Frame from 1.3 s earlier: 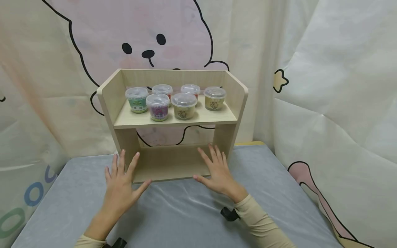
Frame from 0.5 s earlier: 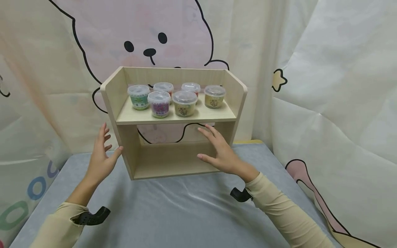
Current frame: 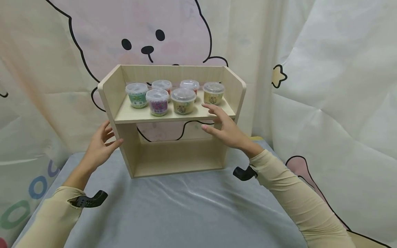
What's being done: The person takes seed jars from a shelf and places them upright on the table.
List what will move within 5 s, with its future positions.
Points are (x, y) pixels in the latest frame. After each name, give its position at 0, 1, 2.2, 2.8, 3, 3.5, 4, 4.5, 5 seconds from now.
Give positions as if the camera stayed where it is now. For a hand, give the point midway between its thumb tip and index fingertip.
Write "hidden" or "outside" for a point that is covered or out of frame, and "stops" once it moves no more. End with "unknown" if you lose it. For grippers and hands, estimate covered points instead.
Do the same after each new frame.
yellow-label seed jar: (183, 101) (183, 101) (188, 104) (187, 115) (185, 120) (176, 137) (164, 155) (151, 170) (136, 180)
right hand: (205, 116) (190, 93) (192, 97) (192, 108) (189, 113) (180, 133) (167, 152) (153, 168) (139, 178)

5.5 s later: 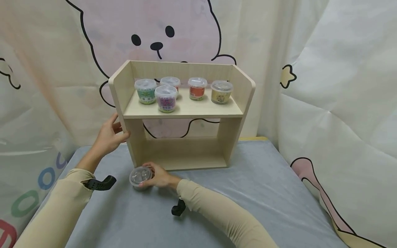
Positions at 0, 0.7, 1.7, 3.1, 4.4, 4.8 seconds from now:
right hand: (143, 176) (156, 160) (179, 115) (177, 90) (168, 91) (169, 93)

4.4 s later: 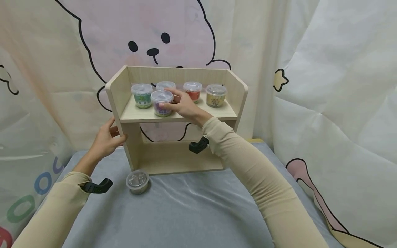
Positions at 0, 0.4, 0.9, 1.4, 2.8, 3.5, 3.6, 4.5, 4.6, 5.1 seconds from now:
purple-label seed jar: (162, 103) (163, 103) (165, 112) (166, 126) (166, 165) (161, 176) (160, 177) stops
right hand: (164, 95) (165, 96) (168, 105) (169, 121) (167, 166) (162, 176) (162, 176) (167, 172) (169, 171) (180, 160)

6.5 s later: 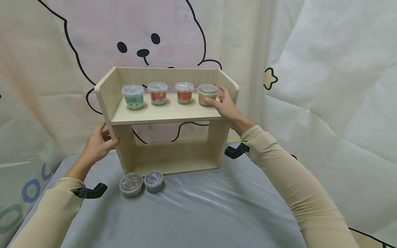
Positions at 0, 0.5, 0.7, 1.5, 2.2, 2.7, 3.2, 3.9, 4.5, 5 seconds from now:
yellow-label seed jar: (208, 95) (208, 95) (208, 95) (205, 96) (206, 99) (206, 105) (200, 116) (189, 148) (184, 163) (178, 169)
right hand: (216, 91) (215, 86) (217, 86) (213, 88) (209, 91) (210, 97) (202, 111) (192, 146) (187, 161) (181, 166)

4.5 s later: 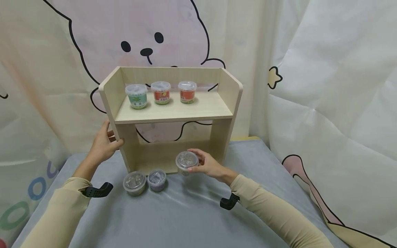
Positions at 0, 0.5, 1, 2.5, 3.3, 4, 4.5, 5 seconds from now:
yellow-label seed jar: (187, 163) (181, 168) (181, 174) (178, 177) stops
right hand: (189, 161) (183, 166) (182, 171) (193, 151) (202, 106) (199, 89) (197, 84) (195, 84)

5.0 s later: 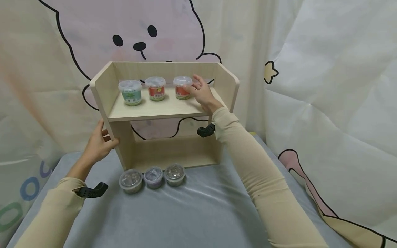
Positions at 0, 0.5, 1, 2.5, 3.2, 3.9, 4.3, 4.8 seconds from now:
red-label seed jar: (182, 87) (183, 88) (184, 89) (191, 98) (197, 120) (196, 141) (194, 148) (194, 155)
right hand: (191, 79) (188, 80) (187, 82) (195, 91) (201, 113) (201, 137) (199, 146) (198, 153)

